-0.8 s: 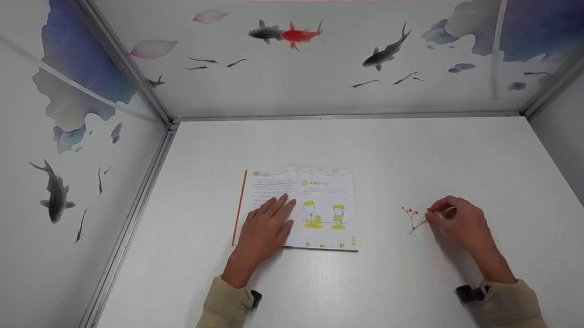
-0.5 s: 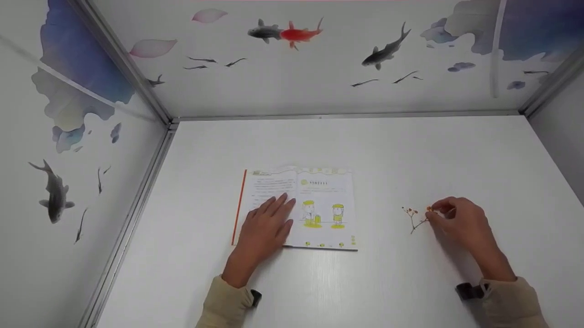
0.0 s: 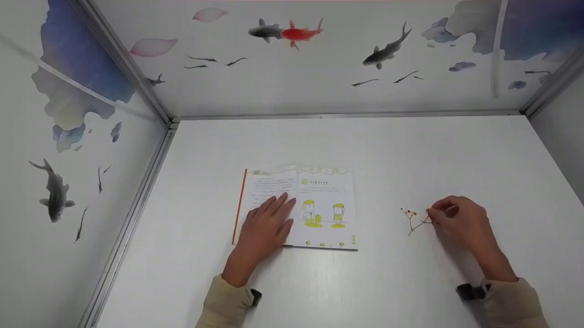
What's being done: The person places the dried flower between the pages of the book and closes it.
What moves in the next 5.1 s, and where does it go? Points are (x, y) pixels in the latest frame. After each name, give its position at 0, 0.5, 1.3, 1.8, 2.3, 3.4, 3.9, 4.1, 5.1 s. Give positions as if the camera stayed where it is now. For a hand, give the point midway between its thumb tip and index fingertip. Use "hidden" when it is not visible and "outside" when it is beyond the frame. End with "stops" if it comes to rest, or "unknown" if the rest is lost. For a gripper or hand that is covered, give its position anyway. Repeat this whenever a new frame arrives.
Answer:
dried flower sprig: (419, 220) (424, 228) (402, 204) (371, 196) (336, 196) (324, 200) stops
right hand: (433, 211) (433, 213) (418, 197) (386, 188) (350, 185) (334, 192) (335, 192) (333, 191) (329, 197)

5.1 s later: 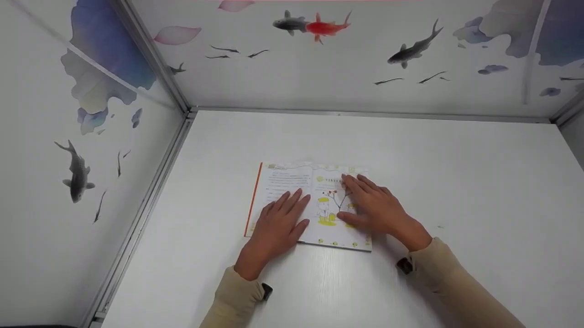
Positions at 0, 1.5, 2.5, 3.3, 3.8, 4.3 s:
book with orange cover: (310, 205) (312, 203) (315, 202) (316, 201) (328, 201) (339, 200)
left hand: (312, 209) (279, 206) (278, 197) (282, 195) (305, 196) (356, 218)
right hand: (345, 196) (367, 206) (367, 206) unknown

